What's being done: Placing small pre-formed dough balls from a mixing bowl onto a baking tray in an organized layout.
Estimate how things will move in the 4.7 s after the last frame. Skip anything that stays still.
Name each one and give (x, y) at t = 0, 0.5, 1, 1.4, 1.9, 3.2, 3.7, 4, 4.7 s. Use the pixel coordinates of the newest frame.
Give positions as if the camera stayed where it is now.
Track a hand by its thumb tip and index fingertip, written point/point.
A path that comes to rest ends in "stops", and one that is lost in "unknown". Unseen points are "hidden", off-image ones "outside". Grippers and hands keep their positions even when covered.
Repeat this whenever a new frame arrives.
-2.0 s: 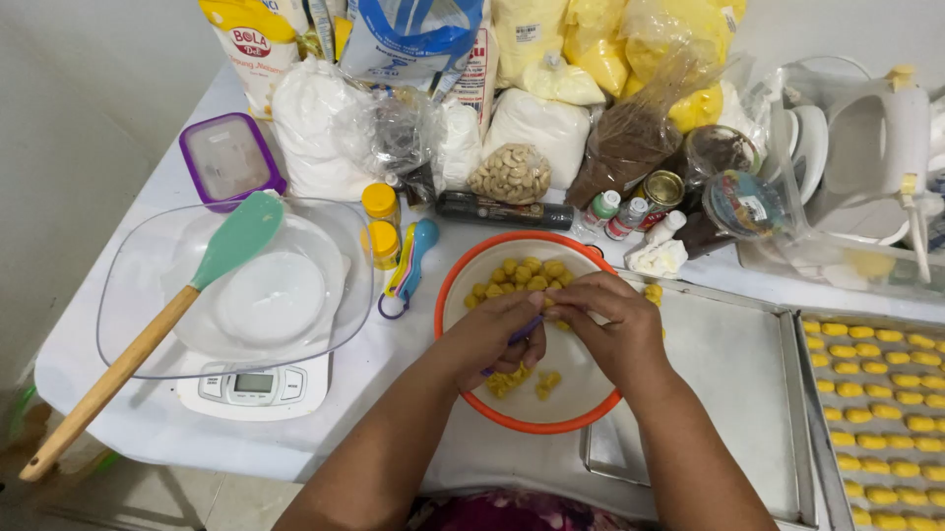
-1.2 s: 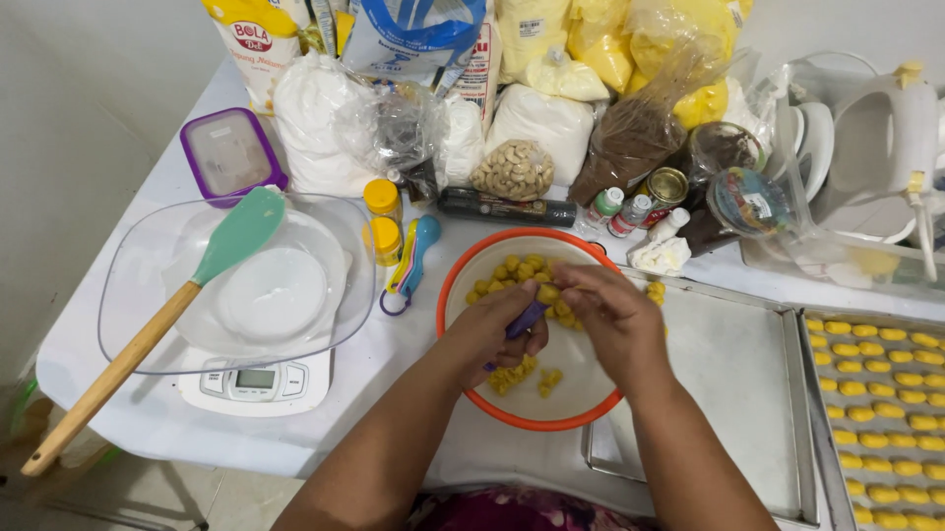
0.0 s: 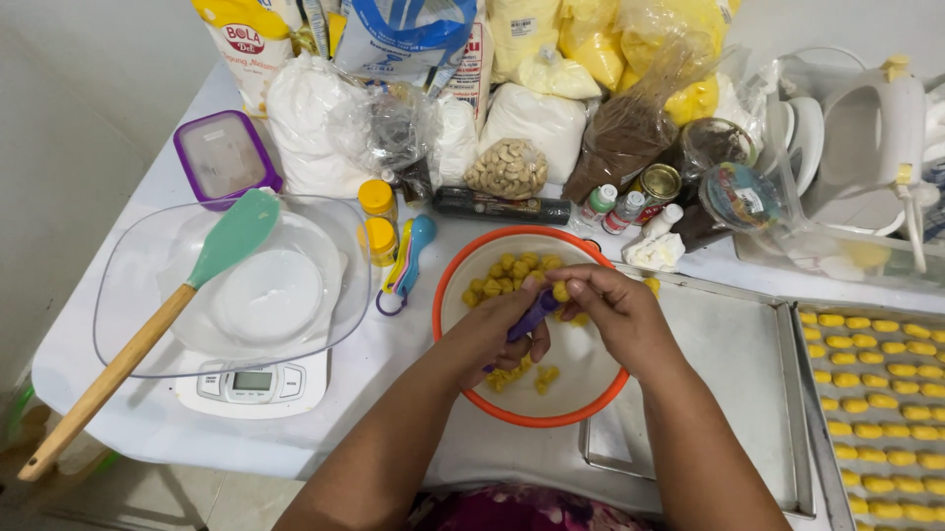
purple measuring spoon: (532, 316) (489, 281) (484, 280) (487, 281) (491, 281) (524, 316) (519, 317) (516, 322) (520, 325)
yellow dough ball: (561, 292) (608, 239) hidden hidden hidden hidden hidden hidden hidden
left hand: (531, 281)/(541, 325) (474, 249)/(514, 249) (470, 248)/(503, 237) (474, 251)/(509, 243) (480, 253)/(512, 244) (530, 274)/(549, 297) (529, 275)/(542, 295) (532, 276)/(551, 291) (535, 284)/(553, 297)
right hand: (572, 284)/(552, 273) (605, 246)/(607, 220) (535, 261)/(531, 253) (543, 382)/(546, 351) (531, 378)/(531, 353) (544, 296)/(537, 288) (540, 292)/(544, 279) (549, 290)/(543, 277) (548, 307)/(551, 274)

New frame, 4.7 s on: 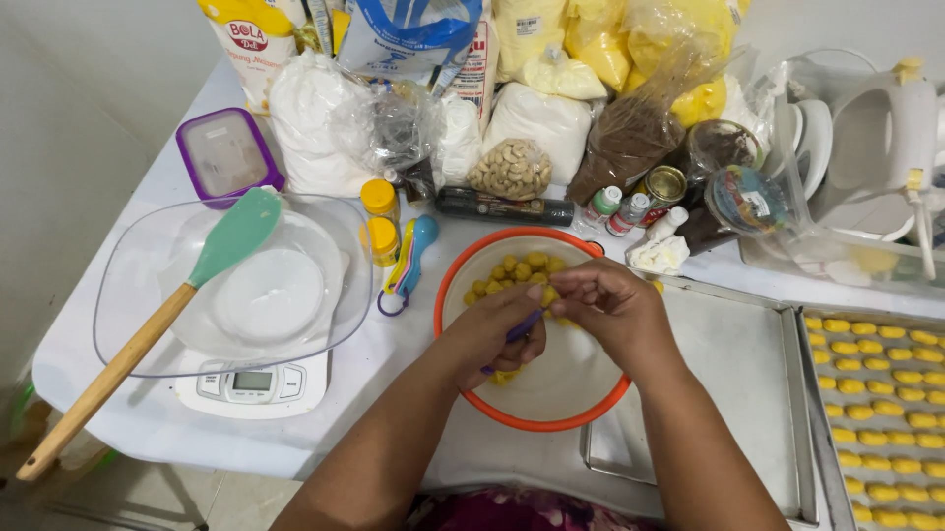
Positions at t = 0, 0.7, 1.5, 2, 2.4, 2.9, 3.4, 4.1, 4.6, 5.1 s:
purple measuring spoon: (524, 326) (522, 328) (525, 321) (527, 316) (526, 306) (500, 291) (495, 285) (505, 291) (514, 296) (556, 272)
yellow dough ball: (549, 296) (549, 297) (549, 297) (559, 286) (567, 277) (652, 272) (677, 290) stops
left hand: (540, 286)/(558, 299) (530, 275)/(546, 319) (526, 288)/(549, 306) (522, 277)/(550, 309) (517, 259)/(547, 291) (489, 254)/(523, 257) (484, 254)/(517, 250) (498, 260)/(529, 260) (511, 266)/(538, 269) (557, 236)/(574, 250)
right hand: (553, 309)/(557, 276) (540, 306)/(533, 299) (554, 295)/(558, 263) (545, 288)/(534, 278) (568, 285)/(569, 249) (660, 270)/(653, 259) (542, 344)/(530, 326) (540, 358)/(534, 353) (553, 360)/(539, 349) (606, 253)/(608, 222)

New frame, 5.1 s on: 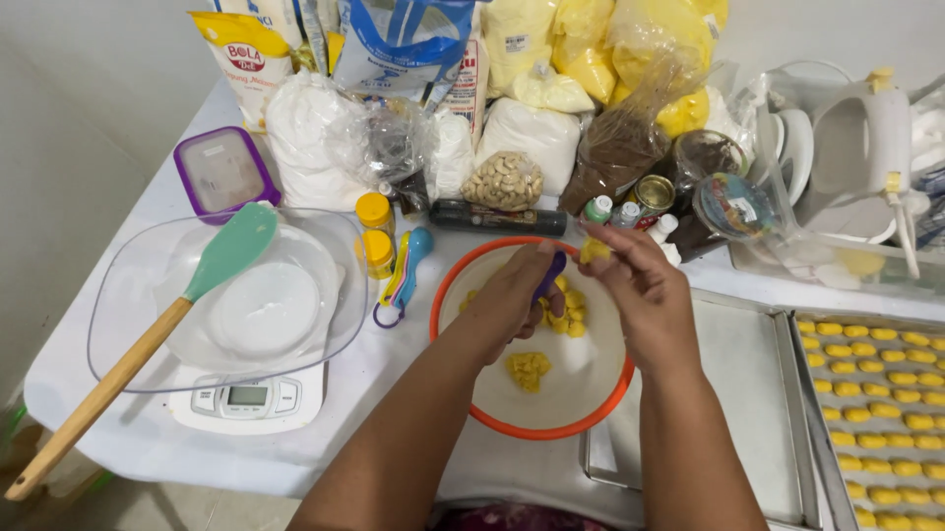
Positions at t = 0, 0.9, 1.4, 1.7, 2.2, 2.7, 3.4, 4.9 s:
purple measuring spoon: (548, 277) (530, 300) (525, 317) (522, 298) (520, 299) (531, 303) stops
yellow dough ball: (595, 252) (557, 270) (549, 275) (543, 268) (544, 270) (548, 273) (554, 277) (556, 273)
left hand: (547, 241)/(565, 255) (543, 267)/(561, 262) (550, 278)/(563, 276) (538, 262)/(553, 263) (539, 262)/(548, 260) (547, 277)/(562, 280) (549, 273)/(563, 275) (544, 260)/(563, 280)
right hand: (596, 257)/(597, 227) (573, 276)/(571, 263) (560, 279)/(550, 274) (580, 279)/(574, 264) (558, 293)/(560, 267) (554, 280)/(544, 270) (576, 268)/(569, 257) (556, 282)/(565, 259)

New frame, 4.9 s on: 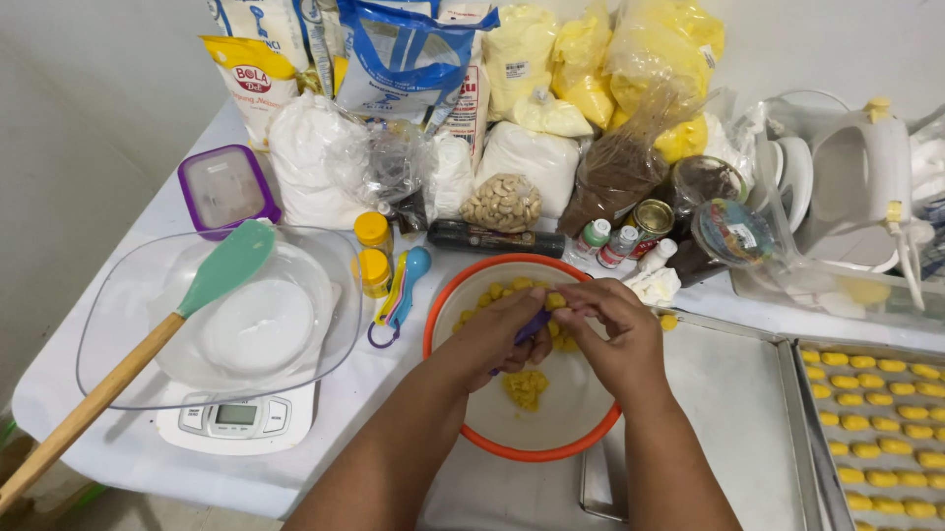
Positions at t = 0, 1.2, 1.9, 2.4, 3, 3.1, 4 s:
purple measuring spoon: (532, 326) (509, 292) stops
yellow dough ball: (555, 301) (570, 289) (651, 277) (640, 317) stops
left hand: (543, 287)/(563, 307) (508, 263)/(527, 274) (502, 258)/(525, 254) stops
right hand: (555, 310)/(564, 286) (574, 297)/(573, 277) (670, 268)/(658, 263) (557, 339)/(543, 326) (530, 370)/(527, 375) (529, 384)/(528, 373) (518, 417)/(516, 405)

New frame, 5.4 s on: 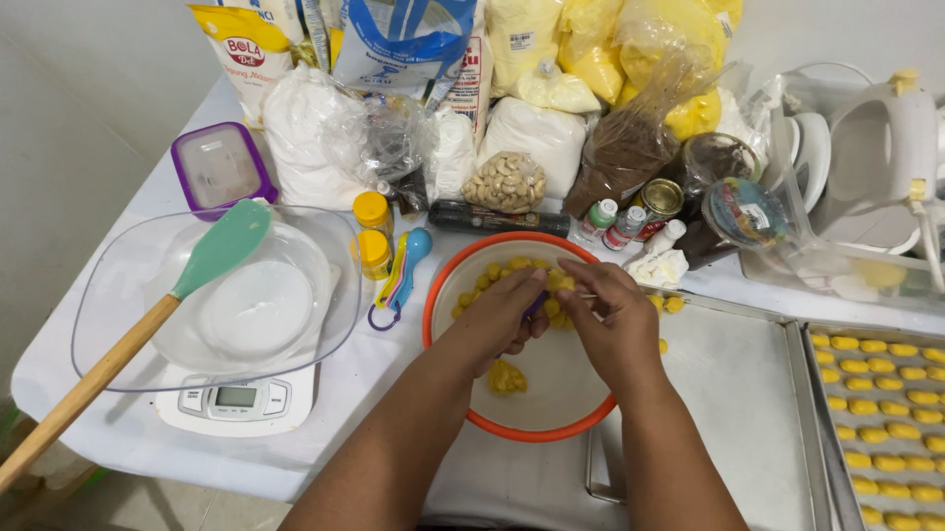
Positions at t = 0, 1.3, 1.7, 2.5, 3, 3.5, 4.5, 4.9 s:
purple measuring spoon: (536, 304) (526, 300) (536, 313) (534, 312) (537, 315) (536, 309) (515, 271) (513, 270)
yellow dough ball: (560, 283) hidden hidden (561, 288) (565, 290) (562, 284) (682, 272) (651, 299)
left hand: (545, 272)/(556, 277) (534, 246)/(550, 280) (550, 266)/(561, 299) (549, 271)/(567, 281) (554, 273)/(569, 291) (550, 268)/(564, 296) (508, 239)/(538, 243) (507, 237)/(534, 240)
right hand: (563, 292)/(566, 261) (574, 284)/(579, 278) (554, 292)/(556, 280) (560, 304)/(571, 279) (582, 284)/(583, 269) (568, 288)/(580, 260) (738, 258)/(708, 244) (561, 327)/(545, 324)

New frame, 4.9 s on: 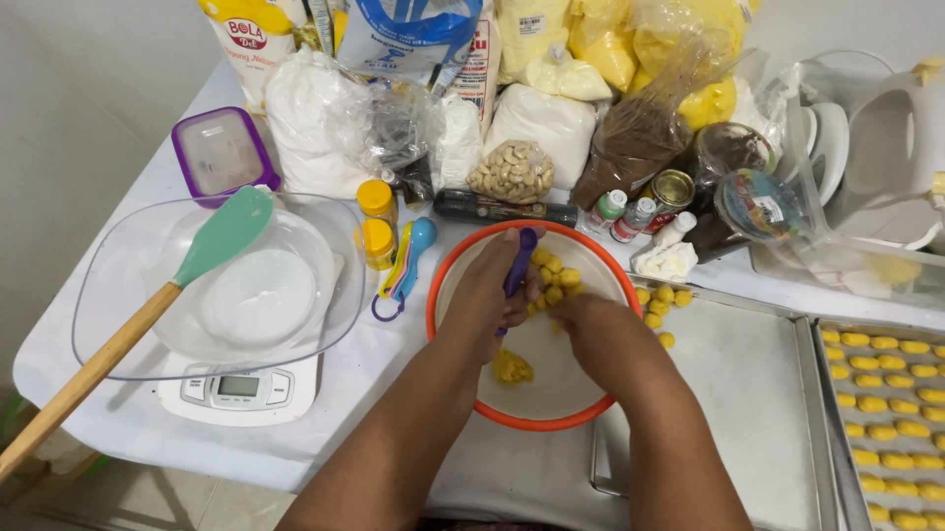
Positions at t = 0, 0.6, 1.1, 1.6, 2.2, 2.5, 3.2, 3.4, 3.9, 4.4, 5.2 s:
purple measuring spoon: (520, 263) (518, 261) (520, 263) (519, 263) (546, 281) (544, 301) (537, 294) (535, 291) (529, 286) (542, 306) (554, 311)
yellow dough ball: hidden hidden hidden hidden (577, 267) (573, 277) (566, 271) (563, 268) (549, 256) (568, 279) hidden
left hand: (515, 228)/(542, 231) (510, 231)/(541, 231) (515, 233)/(545, 234) (514, 231)/(544, 235) (553, 257)/(559, 260) (560, 258)/(565, 266) (574, 273)/(584, 289) (568, 272)/(580, 292) (535, 236)/(554, 273) (558, 268)/(575, 292) (574, 275)/(590, 294)
right hand: (567, 321)/(550, 317) (511, 377)/(518, 365) (527, 365)/(522, 351) (525, 354)/(508, 342) (584, 282)/(591, 244) (568, 291)/(569, 253) (574, 283)/(576, 269) (574, 283)/(573, 274) (569, 302)/(571, 289) (564, 290)/(569, 256) (575, 282)/(581, 270)

